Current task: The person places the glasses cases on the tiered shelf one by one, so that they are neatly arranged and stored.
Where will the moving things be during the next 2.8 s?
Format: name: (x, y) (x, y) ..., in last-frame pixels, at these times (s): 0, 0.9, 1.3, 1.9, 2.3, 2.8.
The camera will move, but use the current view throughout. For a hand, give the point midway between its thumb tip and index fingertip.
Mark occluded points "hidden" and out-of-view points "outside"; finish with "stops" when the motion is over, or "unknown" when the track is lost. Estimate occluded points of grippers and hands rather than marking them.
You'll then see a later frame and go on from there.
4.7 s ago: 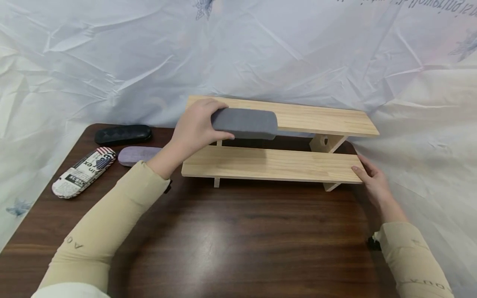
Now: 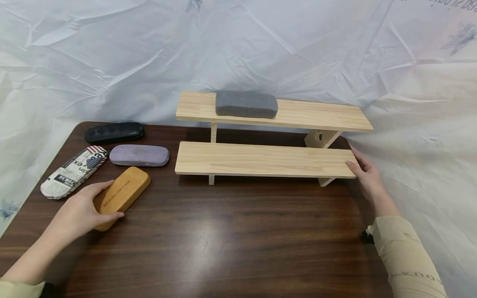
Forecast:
orange glasses case: (121, 197) (125, 188) (132, 177) (182, 165) (218, 163) (259, 153)
left hand: (116, 200) (118, 193) (125, 182) (175, 169) (211, 165) (252, 154)

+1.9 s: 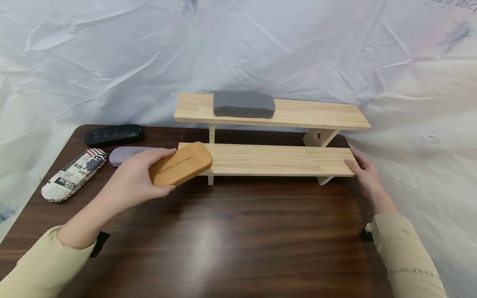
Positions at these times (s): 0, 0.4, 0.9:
orange glasses case: (180, 166) (216, 162) (256, 152)
left hand: (174, 169) (209, 165) (250, 153)

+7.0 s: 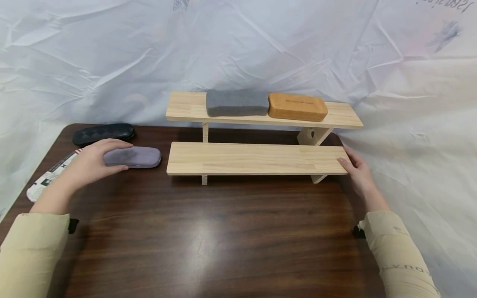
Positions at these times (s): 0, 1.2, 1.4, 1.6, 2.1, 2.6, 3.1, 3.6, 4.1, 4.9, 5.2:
purple glasses case: (132, 157) (134, 156) (133, 157) (134, 158) (125, 158) (128, 154) (156, 155) (183, 153) (201, 153) stops
left hand: (127, 158) (127, 157) (128, 157) (128, 159) (119, 160) (120, 158) (151, 158) (179, 155) (198, 154) (202, 156) (192, 153)

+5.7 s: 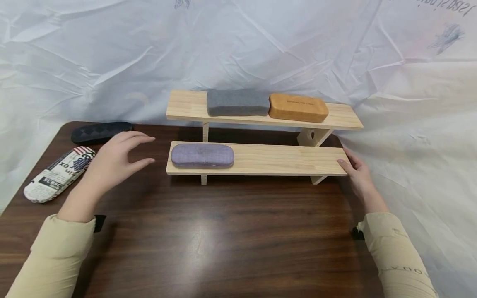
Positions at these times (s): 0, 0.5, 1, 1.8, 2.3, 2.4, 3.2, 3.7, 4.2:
newspaper-print glasses case: (60, 174) (60, 174) (60, 174) (63, 174) (65, 173) (64, 173) (90, 162) (139, 157) (196, 153)
left hand: (152, 151) (103, 159) (63, 167) (56, 172) (52, 174) (50, 174) (78, 167) (127, 161) (185, 153)

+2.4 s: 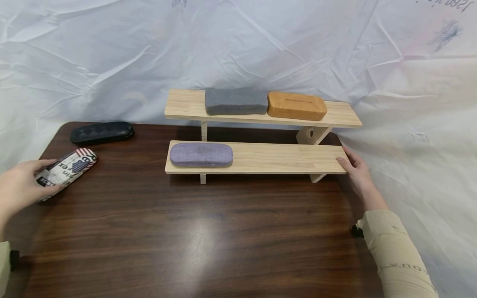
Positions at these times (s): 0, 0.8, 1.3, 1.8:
newspaper-print glasses case: (63, 174) (86, 163) (134, 158) (193, 153)
left hand: (50, 175) (77, 168) (126, 161) (184, 153)

